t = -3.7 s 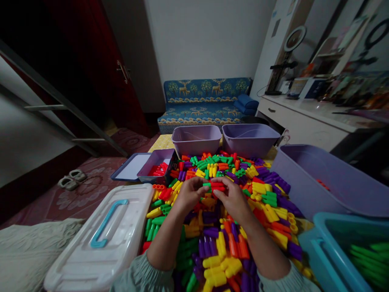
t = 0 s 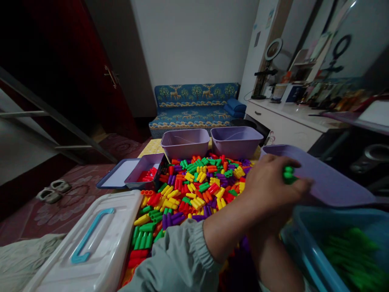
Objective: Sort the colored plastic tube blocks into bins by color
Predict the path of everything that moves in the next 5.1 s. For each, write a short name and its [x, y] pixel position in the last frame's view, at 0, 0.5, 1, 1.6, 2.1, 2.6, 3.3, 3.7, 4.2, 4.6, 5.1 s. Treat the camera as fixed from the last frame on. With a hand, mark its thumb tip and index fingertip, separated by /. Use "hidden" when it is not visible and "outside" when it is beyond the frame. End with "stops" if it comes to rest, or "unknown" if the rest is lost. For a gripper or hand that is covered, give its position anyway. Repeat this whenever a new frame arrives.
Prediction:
bunch of red tube blocks: hidden hidden hidden [213, 190] [209, 192] [207, 193] [210, 189] [220, 180] [220, 180] [199, 196] [195, 189]

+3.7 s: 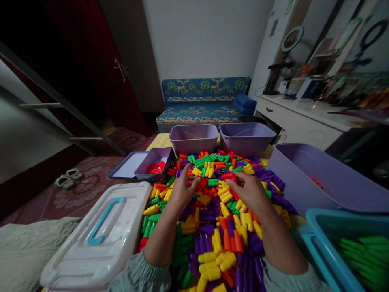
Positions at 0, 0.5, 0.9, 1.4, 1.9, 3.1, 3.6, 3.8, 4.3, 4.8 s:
bunch of red tube blocks: [229, 177] [229, 177] [207, 191] [203, 184] [212, 192] [223, 184] hidden hidden hidden hidden
left hand: [199, 178]/[192, 164] [213, 198]/[221, 192] [205, 187]/[211, 186] [201, 188]/[203, 176] [211, 196]/[213, 182] [219, 185]/[217, 176] [208, 180]/[206, 175] [207, 179]/[204, 173] [205, 186]/[204, 174] [206, 191]/[207, 178]
right hand: [227, 180]/[228, 180] [227, 179]/[226, 178] [232, 179]/[235, 167] [229, 186]/[227, 178] [217, 195]/[210, 178] [221, 177]/[223, 175] unknown

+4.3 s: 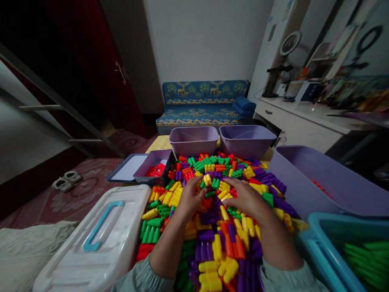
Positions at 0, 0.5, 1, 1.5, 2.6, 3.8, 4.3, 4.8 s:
bunch of yellow tube blocks: hidden [218, 195] [215, 198] [210, 181] [215, 183] [220, 184] [205, 159] [200, 140]
left hand: [205, 189]/[204, 177] [207, 194]/[207, 181] [211, 204]/[221, 195] [208, 181]/[205, 189] [215, 188]/[213, 182] [209, 192]/[211, 178] [196, 152]/[198, 150] [195, 166]/[195, 162]
right hand: [226, 199]/[224, 181] [226, 200]/[216, 183] [223, 194]/[217, 189] [216, 179]/[216, 181] [211, 184]/[210, 180] [217, 181]/[217, 175] [202, 153]/[202, 153] [214, 160]/[215, 154]

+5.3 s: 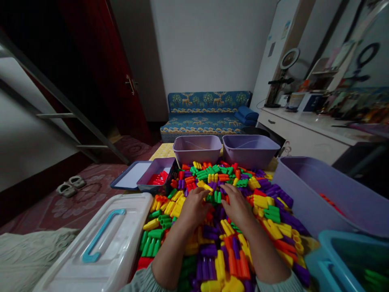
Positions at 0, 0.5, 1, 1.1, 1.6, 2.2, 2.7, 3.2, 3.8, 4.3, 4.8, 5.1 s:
bunch of purple tube blocks: hidden hidden hidden hidden [220, 196] [217, 200] [229, 201] [223, 196] [217, 194] [212, 192] [214, 192] [215, 189]
left hand: [209, 203]/[211, 192] [219, 218]/[213, 199] [211, 210]/[211, 196] [207, 206]/[209, 196] [213, 205]/[209, 201] [211, 204]/[213, 198] [209, 210]/[210, 211] [217, 211]/[217, 192] [218, 195]/[216, 188] [208, 186]/[207, 186] [211, 188]/[210, 188] [213, 190]/[211, 185]
right hand: [225, 199]/[220, 186] [228, 207]/[220, 193] [220, 205]/[211, 187] [225, 202]/[216, 184] [227, 202]/[218, 190] [223, 207]/[213, 195] [231, 206]/[227, 196] [220, 198]/[220, 190] [218, 190]/[216, 185] [214, 197]/[211, 185] [213, 193]/[211, 186] [216, 190]/[215, 185]

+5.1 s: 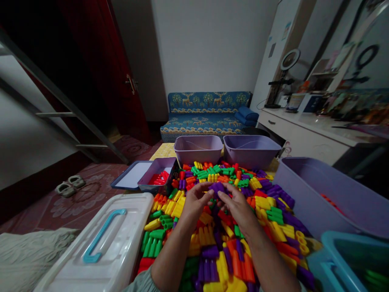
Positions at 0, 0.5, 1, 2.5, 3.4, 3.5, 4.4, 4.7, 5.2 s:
bunch of purple tube blocks: [217, 190] [217, 190] [228, 155] hidden hidden hidden hidden hidden hidden
small green tube block: hidden hidden hidden hidden [224, 203] [223, 203] [225, 187] [223, 190] [233, 193]
bunch of purple tube blocks: hidden hidden hidden hidden hidden hidden [215, 194] [213, 192] [202, 191]
left hand: [215, 190]/[213, 185] [215, 190]/[211, 185] [223, 153]/[222, 147] [215, 209]/[219, 198] [221, 216]/[219, 200] [220, 217]/[221, 199] [216, 192]/[215, 187] [212, 190]/[210, 184] [202, 190]/[205, 184]
right hand: [218, 190]/[217, 185] [215, 193]/[214, 188] [224, 158]/[227, 155] [223, 204]/[221, 194] [221, 205]/[224, 204] [220, 207]/[221, 203] [223, 187]/[223, 187] [223, 188]/[222, 185] [229, 194]/[228, 192]

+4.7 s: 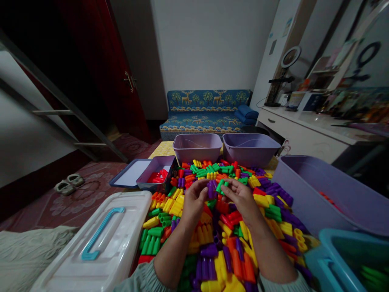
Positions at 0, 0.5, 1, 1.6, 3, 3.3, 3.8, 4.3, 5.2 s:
small green tube block: [222, 187] [232, 191] hidden hidden hidden hidden hidden hidden hidden
bunch of purple tube blocks: [211, 190] [201, 189] [201, 192] [207, 188] [213, 189] [216, 187] [214, 189] [216, 188] [206, 187]
left hand: [211, 188]/[209, 182] [201, 188]/[204, 182] [201, 188]/[204, 185] [203, 189]/[205, 185] [209, 188]/[209, 180] [213, 191]/[213, 180] [213, 190]/[212, 179] [212, 189]/[217, 181] [210, 190]/[214, 190]
right hand: [221, 186]/[221, 183] [228, 191]/[227, 190] [219, 197]/[207, 182] [221, 197]/[209, 185] [210, 193]/[211, 180] [214, 190]/[211, 179] [213, 192]/[211, 179] [211, 191]/[209, 187] [212, 181]/[207, 176]

